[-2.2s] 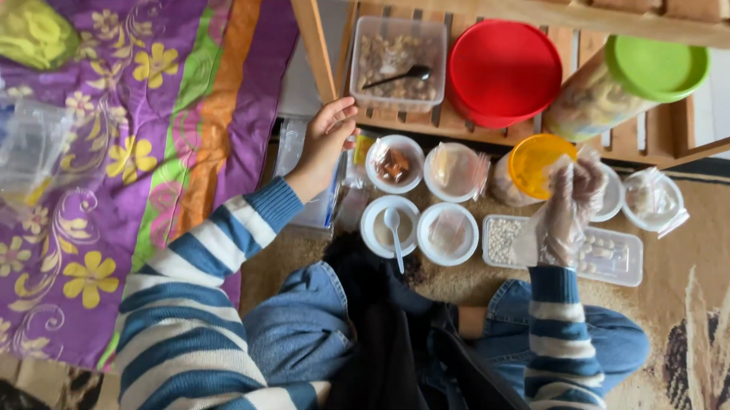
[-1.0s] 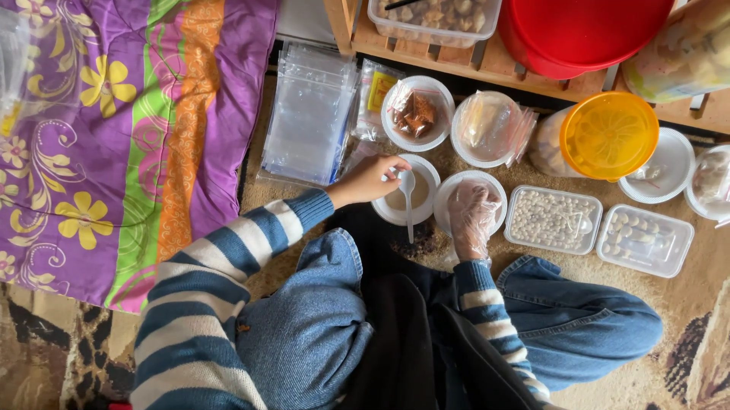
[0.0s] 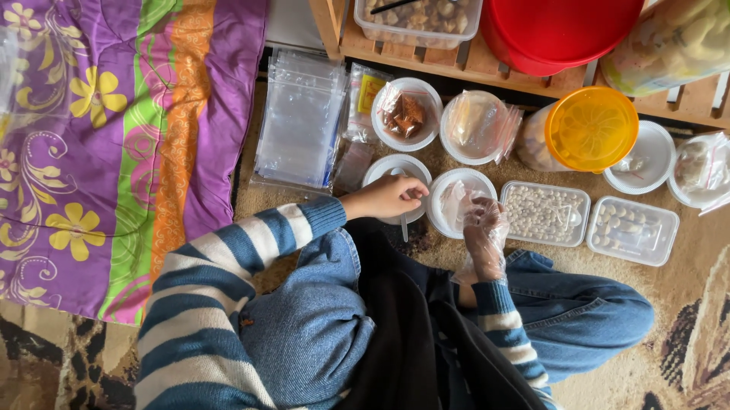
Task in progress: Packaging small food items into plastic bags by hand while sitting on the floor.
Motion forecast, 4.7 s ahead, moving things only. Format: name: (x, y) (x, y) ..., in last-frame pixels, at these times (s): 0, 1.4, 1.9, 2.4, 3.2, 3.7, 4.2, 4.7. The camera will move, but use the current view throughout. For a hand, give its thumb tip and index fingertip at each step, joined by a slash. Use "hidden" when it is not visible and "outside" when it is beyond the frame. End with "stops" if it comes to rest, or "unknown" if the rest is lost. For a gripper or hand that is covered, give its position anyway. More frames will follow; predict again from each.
white plastic spoon: (404, 222) (404, 222) (404, 222) (404, 222) (410, 206) (410, 211) (412, 206) (416, 206)
small clear zip bag: (459, 205) (481, 204) (457, 195) (413, 179) (372, 175) (400, 188) (402, 193) (403, 194)
left hand: (418, 204)/(425, 196) (465, 220)/(464, 204) (473, 219)/(480, 173) (432, 198)/(434, 149) (376, 187)/(387, 159) (388, 196)/(412, 165) (406, 209)/(418, 182) (411, 213)/(417, 180)
right hand: (473, 213)/(474, 202) (498, 212)/(506, 200) (459, 219)/(458, 206) (427, 204)/(424, 197) (429, 227)/(430, 218) (436, 223)/(432, 215) (452, 203)/(443, 202) (461, 206)/(454, 207)

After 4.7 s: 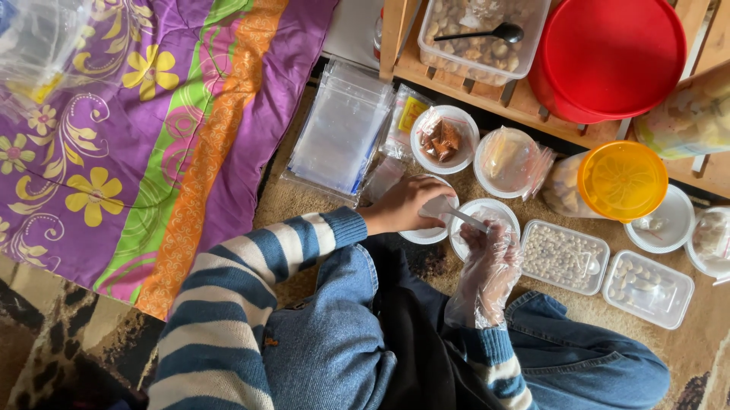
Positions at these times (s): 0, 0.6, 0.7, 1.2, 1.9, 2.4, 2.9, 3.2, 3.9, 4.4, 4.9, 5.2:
white plastic spoon: (460, 214) (444, 219) (440, 219) (442, 222) (437, 219) (447, 226) (443, 229) (447, 229) (454, 216) (460, 223) (440, 215) (416, 225)
small clear zip bag: (437, 207) (429, 208) (427, 213) (426, 211) (424, 211) (431, 216) (426, 220) (427, 219) (425, 209) (397, 189) (401, 194) (400, 197)
left hand: (442, 227)/(453, 196) (426, 216)/(438, 200) (427, 218)/(439, 205) (422, 219)/(439, 202) (416, 218)/(444, 197) (419, 222)/(447, 198) (416, 230)/(443, 207) (417, 237)/(447, 208) (425, 226)/(442, 195) (403, 207)/(410, 182) (409, 211)/(404, 194) (408, 212)/(404, 194)
right hand: (497, 225)/(488, 226) (454, 233)/(452, 224) (452, 232)/(445, 220) (456, 241)/(451, 239) (449, 238)/(448, 241) (459, 243)/(450, 234) (459, 242)/(448, 233) (461, 241)/(452, 232) (478, 225)/(468, 217) (470, 248)/(467, 238) (430, 248)/(440, 225) (421, 250)/(419, 225)

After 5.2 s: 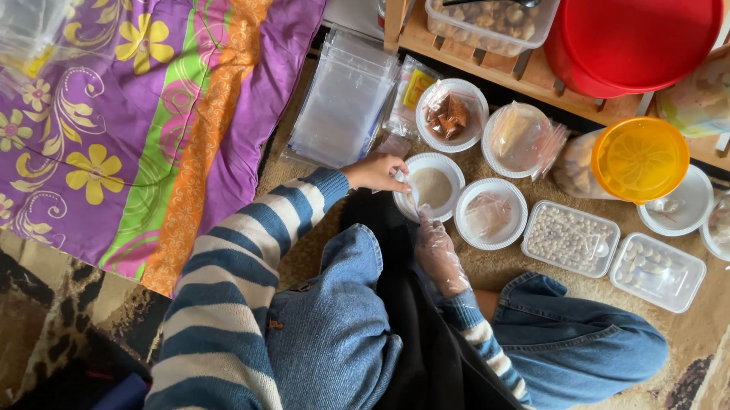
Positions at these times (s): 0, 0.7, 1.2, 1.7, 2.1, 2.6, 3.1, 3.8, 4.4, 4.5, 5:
white plastic spoon: (417, 208) (439, 193) (450, 194) (447, 196) (445, 193) (440, 188) (439, 193) (416, 206) (430, 204) (435, 204) (439, 200)
left hand: (409, 195)/(405, 176) (410, 195)/(405, 176) (412, 195)/(407, 176) (412, 196)/(407, 178) (412, 197)/(406, 178) (411, 196)/(407, 178) (411, 196)/(406, 178) (411, 196)/(405, 178) (401, 195)/(410, 171) (402, 194)/(412, 170) (416, 192)/(424, 168)
right hand: (423, 233)/(420, 208) (445, 224)/(441, 200) (455, 227)/(445, 204) (443, 235)/(444, 204) (452, 226)/(445, 200) (448, 224)/(445, 195) (438, 225)/(440, 195) (411, 229)/(421, 207) (432, 229)/(437, 211) (436, 229)/(443, 211) (442, 229)/(447, 209)

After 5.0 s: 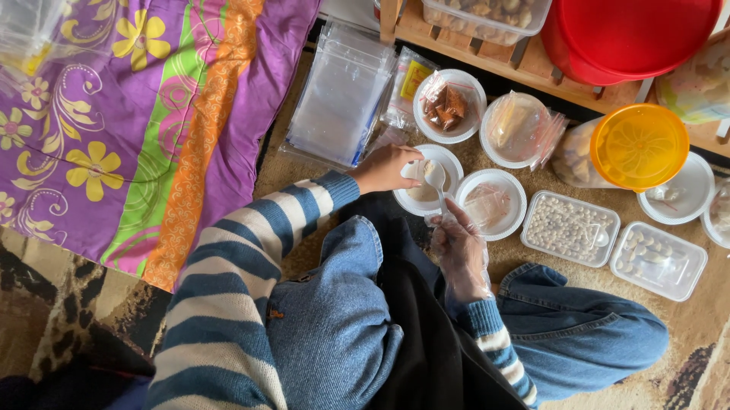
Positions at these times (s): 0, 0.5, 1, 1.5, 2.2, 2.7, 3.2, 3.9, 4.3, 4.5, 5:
white plastic spoon: (439, 191) (441, 192) (458, 185) (479, 180) (472, 190) (464, 204) (455, 209) (436, 195) (438, 185) (417, 194) (417, 198)
small clear zip bag: (413, 171) (420, 168) (436, 159) (437, 150) (438, 152) (453, 110) (536, 151) (380, 171) (383, 165) (387, 169) (391, 177)
left hand: (416, 184)/(424, 160) (424, 182)/(432, 157) (451, 175)/(455, 142) (450, 170)/(452, 134) (453, 173)/(457, 142) (462, 139)/(473, 103) (538, 181)/(540, 156) (395, 177)/(390, 154) (397, 168)/(391, 152) (399, 170)/(393, 156) (399, 173)/(395, 158)
right hand: (443, 220)/(448, 200) (446, 224)/(448, 198) (461, 226)/(466, 192) (485, 221)/(486, 191) (476, 222)/(484, 200) (468, 229)/(471, 207) (466, 238)/(462, 212) (437, 191)/(444, 198) (432, 216)/(436, 199) (422, 220)/(421, 200) (419, 227)/(425, 205)

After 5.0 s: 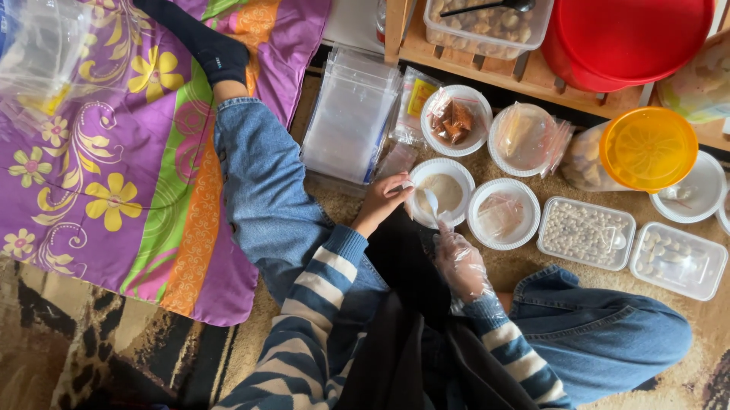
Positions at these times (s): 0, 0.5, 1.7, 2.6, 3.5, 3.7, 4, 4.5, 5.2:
white plastic spoon: (433, 213) (428, 213) (454, 201) (431, 216) (455, 206) (454, 209) (455, 208) (454, 209) (444, 201)
small clear zip bag: (407, 194) (407, 197) (408, 198) (409, 200) (416, 195) (421, 196) (423, 193) (430, 197) (434, 193)
left hand: (415, 189)/(409, 175) (415, 191)/(409, 175) (415, 193)/(412, 179) (416, 193)/(412, 180) (426, 206)/(422, 183) (431, 206)/(428, 182) (434, 204)/(431, 179) (441, 209)/(438, 182) (444, 204)/(442, 177)
right hand: (438, 241)/(441, 219) (431, 238)/(432, 216) (452, 237)/(456, 205) (435, 240)/(436, 217) (461, 228)/(463, 211) (463, 231)/(466, 212) (467, 229)/(468, 212) (469, 226)/(459, 210) (452, 215)/(454, 226)

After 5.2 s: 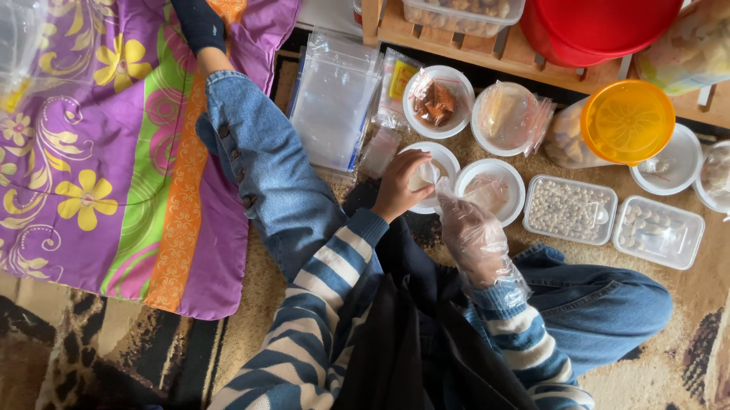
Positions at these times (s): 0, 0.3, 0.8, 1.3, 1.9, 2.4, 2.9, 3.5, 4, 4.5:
small clear zip bag: (423, 175) (426, 180) (428, 181) (429, 183) (411, 177) (410, 179) (406, 182) (395, 177) (394, 180) (400, 178)
left hand: (434, 186)/(431, 158) (434, 187)/(436, 164) (437, 188)/(436, 164) (441, 189)/(439, 164) (423, 184)/(420, 160) (427, 190)/(417, 157) (419, 192)/(413, 163) (412, 189)/(400, 160) (407, 192)/(397, 161) (414, 191)/(401, 160)
right hand: (443, 194)/(445, 205) (451, 193)/(443, 191) (452, 191)/(449, 195) (463, 174)/(454, 181) (460, 168)/(451, 176) (454, 173)/(443, 176) (461, 176)/(451, 179) (460, 204)/(460, 197) (446, 217)/(444, 200) (446, 211)/(442, 189)

